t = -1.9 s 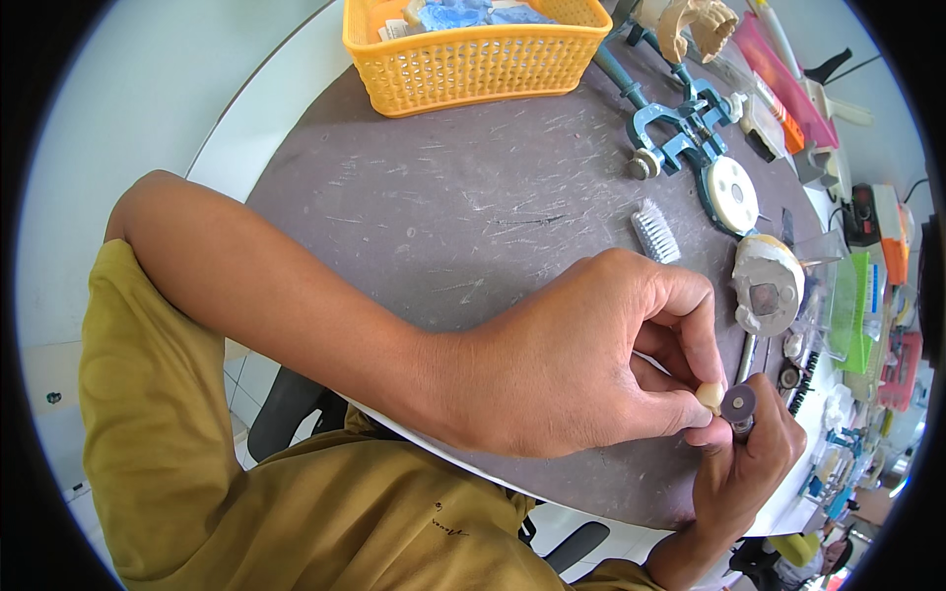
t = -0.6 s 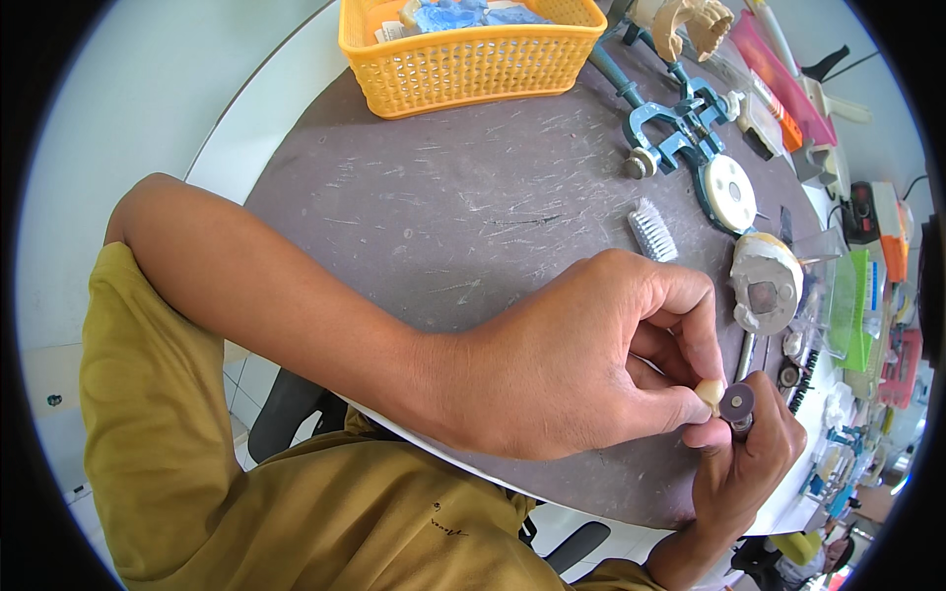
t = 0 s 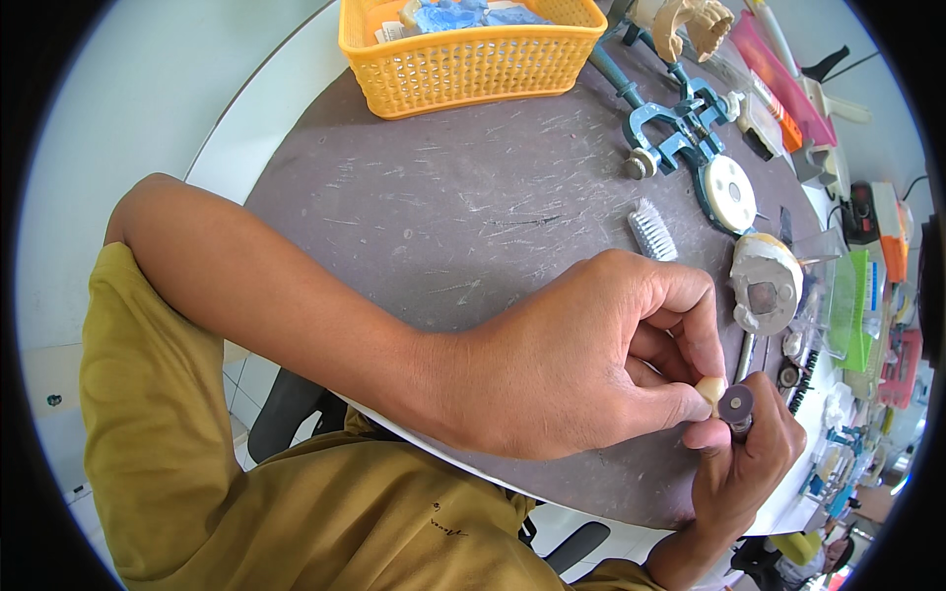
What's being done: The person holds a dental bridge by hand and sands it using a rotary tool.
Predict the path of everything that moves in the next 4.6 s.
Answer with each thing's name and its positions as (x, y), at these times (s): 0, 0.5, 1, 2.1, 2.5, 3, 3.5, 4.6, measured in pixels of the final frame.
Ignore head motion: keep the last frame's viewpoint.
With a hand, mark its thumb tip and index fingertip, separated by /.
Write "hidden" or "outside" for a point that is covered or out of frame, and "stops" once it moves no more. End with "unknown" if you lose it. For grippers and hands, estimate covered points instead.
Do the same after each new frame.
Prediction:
rotary tool with sanding disc: (739, 423) (764, 451) (791, 438) (737, 431) (737, 430) (752, 433) (747, 425) (739, 425)
left hand: (704, 403)/(694, 380) (713, 403)/(710, 376) (718, 413)/(723, 396) (707, 418)/(700, 387) (706, 420)/(696, 387) (718, 403)/(700, 378) (713, 394)/(707, 374) (709, 400)/(700, 379)
right hand: (654, 437)/(732, 426) (699, 415)/(735, 404) (734, 402)/(764, 396) (673, 403)/(735, 433) (677, 403)/(734, 431) (683, 420)/(745, 439) (675, 411)/(739, 428) (676, 402)/(735, 425)

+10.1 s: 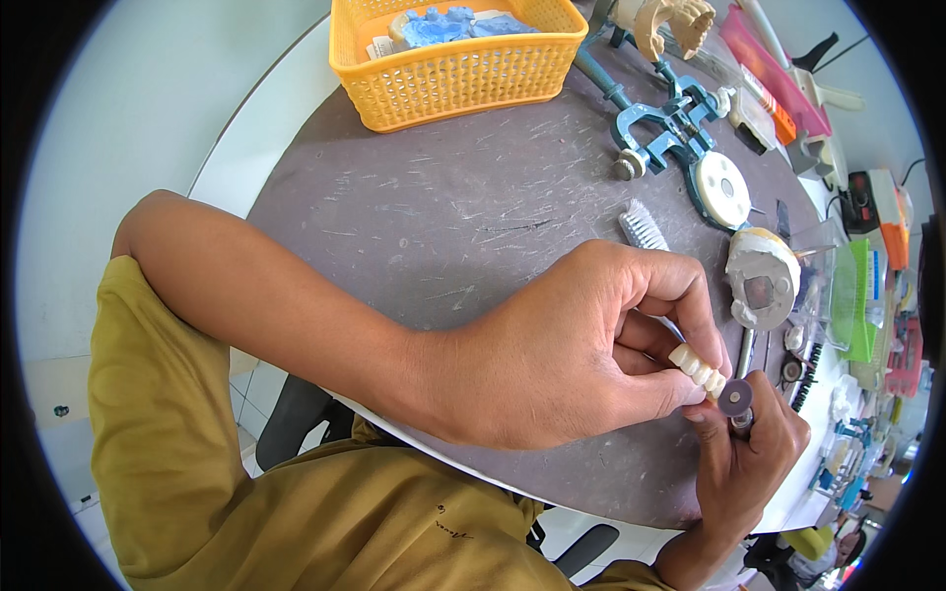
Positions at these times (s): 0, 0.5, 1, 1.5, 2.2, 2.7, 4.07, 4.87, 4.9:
ivory dental bridge: (698, 369) (699, 369) (699, 370) (699, 370) (707, 374) (701, 378) (700, 390) stops
rotary tool with sanding disc: (741, 418) (741, 419) (742, 420) (769, 447) (764, 428) (742, 423) stops
left hand: (706, 391)/(705, 363) (708, 386)/(706, 362) (708, 386)/(705, 363) (702, 394)/(705, 365) (697, 405)/(712, 373) (701, 407)/(705, 373) stops

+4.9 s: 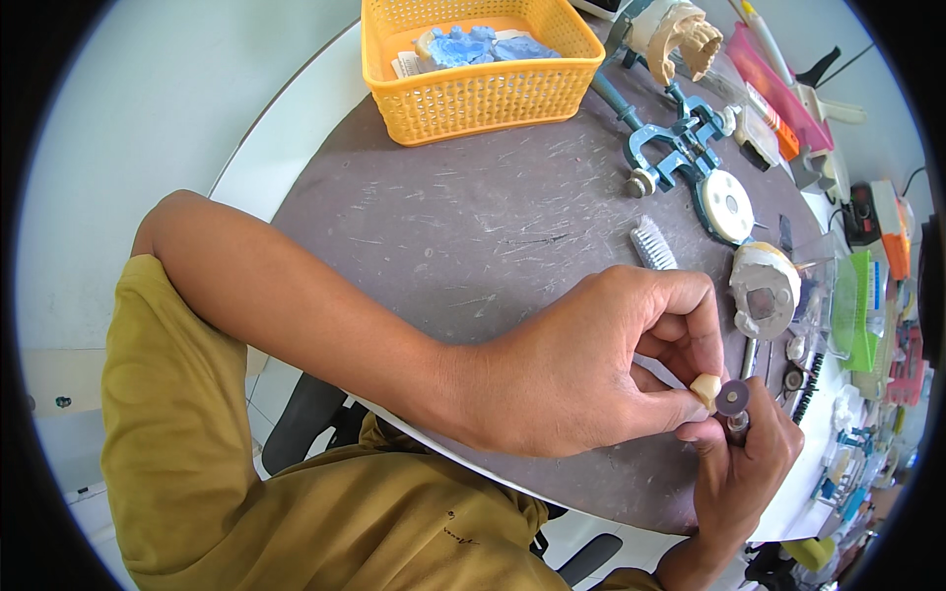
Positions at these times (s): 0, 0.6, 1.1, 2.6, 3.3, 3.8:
ivory dental bridge: (707, 390) (713, 361) (702, 337) (710, 327) (713, 321) (714, 329)
rotary tool with sanding disc: (738, 420) (795, 440) (799, 422) (815, 424) stops
blue-handled brush with white bristles: (655, 247) (655, 247) (655, 247) (655, 247) (752, 400) (747, 402)
left hand: (708, 411)/(698, 370) (715, 383)/(725, 336) (707, 351)/(724, 310) (707, 359)/(719, 324) (711, 376)/(727, 330) (704, 371)/(722, 333)
right hand: (666, 419)/(735, 418) (822, 415)/(799, 409) (808, 412)/(818, 384) (742, 413)/(753, 377) (766, 439)/(780, 396) (759, 445)/(776, 399)

